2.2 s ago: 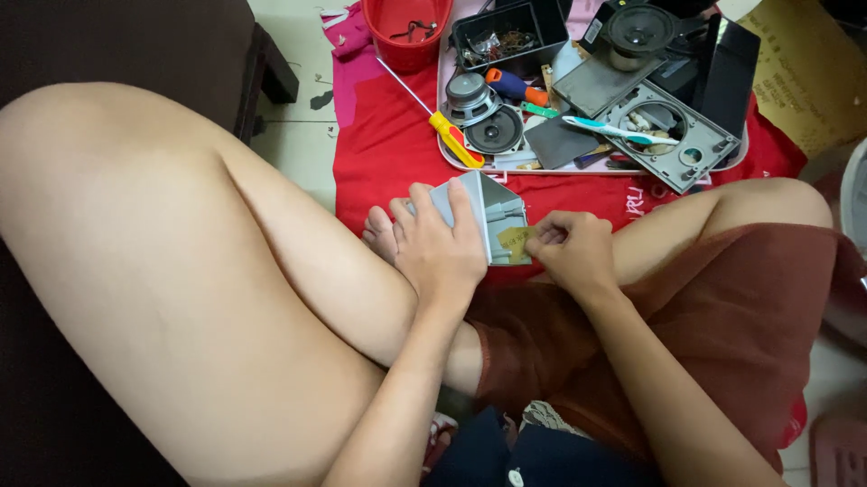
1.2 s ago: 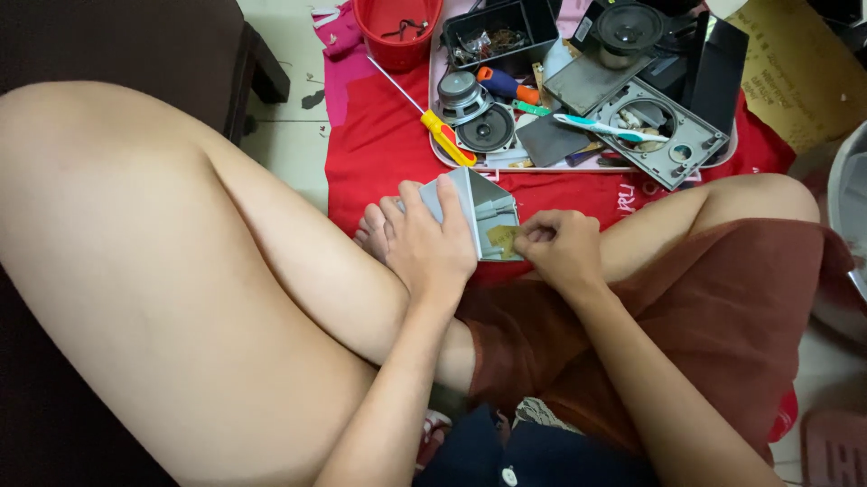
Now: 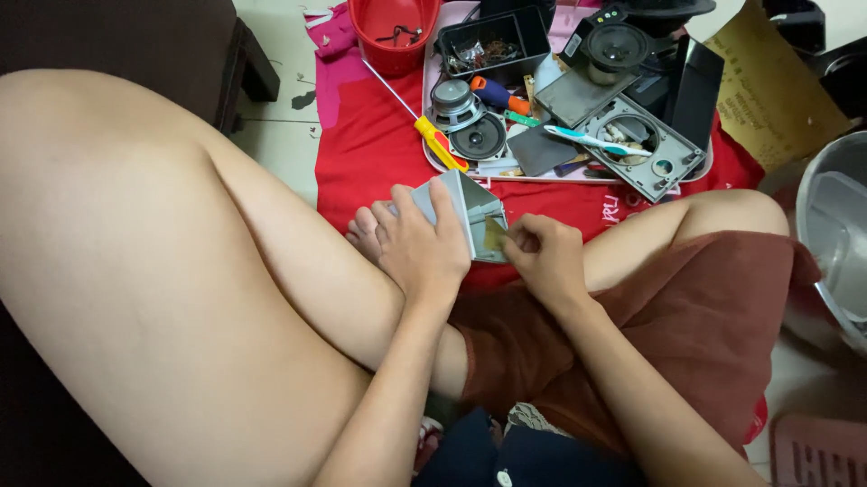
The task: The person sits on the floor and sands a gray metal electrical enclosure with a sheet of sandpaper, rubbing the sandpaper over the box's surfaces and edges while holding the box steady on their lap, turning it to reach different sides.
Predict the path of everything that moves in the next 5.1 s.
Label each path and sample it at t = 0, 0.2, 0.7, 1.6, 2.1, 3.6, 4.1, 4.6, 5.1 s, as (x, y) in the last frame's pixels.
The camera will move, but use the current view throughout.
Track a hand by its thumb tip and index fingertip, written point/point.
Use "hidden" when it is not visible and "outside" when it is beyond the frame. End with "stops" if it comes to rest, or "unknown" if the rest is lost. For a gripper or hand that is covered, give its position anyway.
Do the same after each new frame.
gray box enclosure: (461, 216) (462, 216) (467, 228) (468, 232) (469, 230) (472, 229) (472, 232) (473, 232) (496, 227)
small yellow-brown sandpaper piece: (496, 235) (496, 222) (509, 219) (507, 221) (506, 222) (496, 200) (496, 204) (498, 210) (512, 197)
left hand: (438, 179)/(418, 197) (444, 178)/(422, 196) (454, 189)/(430, 199) (460, 193)/(435, 202) (457, 193)/(434, 202) (459, 188)/(433, 198) (459, 190)/(435, 199) (519, 205)/(441, 195) (508, 225)/(455, 197)
right hand: (506, 246)/(511, 243) (501, 226)/(506, 225) (526, 217)/(529, 215) (531, 217)/(532, 221) (524, 216)/(523, 219) (498, 211)/(502, 193) (501, 210)/(503, 198) (504, 216)/(504, 220) (509, 198)/(520, 197)

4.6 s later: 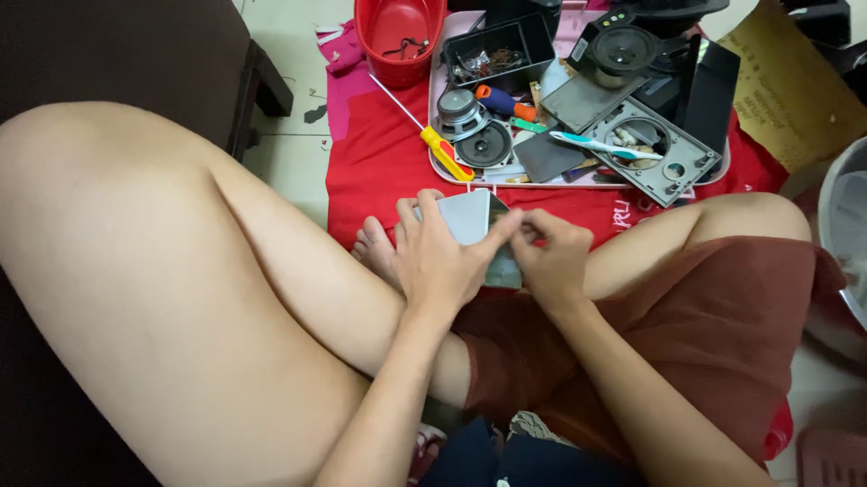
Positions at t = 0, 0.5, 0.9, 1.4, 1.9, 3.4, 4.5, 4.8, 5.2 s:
gray box enclosure: (477, 237) (499, 231) (521, 242) (533, 243) (560, 232) (451, 221) (435, 218) stops
small yellow-brown sandpaper piece: (503, 215) (514, 202) (521, 194) (537, 196) (572, 190) (437, 167) (411, 159) (407, 159) (418, 159)
left hand: (519, 211)/(444, 201) (509, 230)/(459, 202) (516, 237)/(486, 209) (527, 228)/(495, 199) (564, 216)/(524, 180) (359, 268)/(396, 196) (357, 293)/(373, 199) (358, 291)/(371, 202) (321, 235)/(398, 158)
right hand: (508, 220)/(508, 225) (511, 203)/(522, 202) (517, 194)/(546, 169) (534, 207)/(532, 200) (574, 190)/(570, 184) (448, 173)/(447, 169) (427, 162)/(401, 130) (420, 168)/(398, 134) (436, 162)/(428, 147)

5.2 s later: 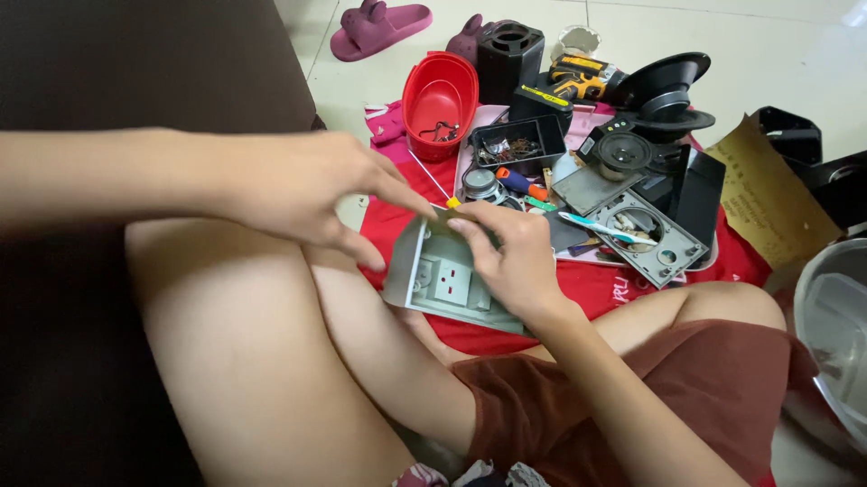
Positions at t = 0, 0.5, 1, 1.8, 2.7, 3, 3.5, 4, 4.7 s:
gray box enclosure: (457, 272) (455, 272) (456, 271) (469, 276) (472, 271) (476, 272) (466, 281) stops
small yellow-brown sandpaper piece: (446, 222) (447, 221) (456, 221) (469, 225) (477, 217) (478, 223) (464, 231) (456, 233) (456, 235)
left hand: (365, 277)/(433, 221) (318, 257)/(334, 227) (310, 239)/(326, 215) (316, 234)/(341, 184) (364, 242)/(373, 182) (397, 284)/(457, 186) (396, 320)/(428, 243) (397, 327)/(419, 247) (403, 330)/(421, 248)
right hand: (460, 226)/(455, 213) (463, 225)/(457, 212) (471, 225)/(468, 213) (482, 227)/(478, 217) (489, 219)/(488, 209) (489, 223)/(488, 211) (472, 234)/(468, 220) (459, 237)/(462, 224) (463, 245)/(461, 228)

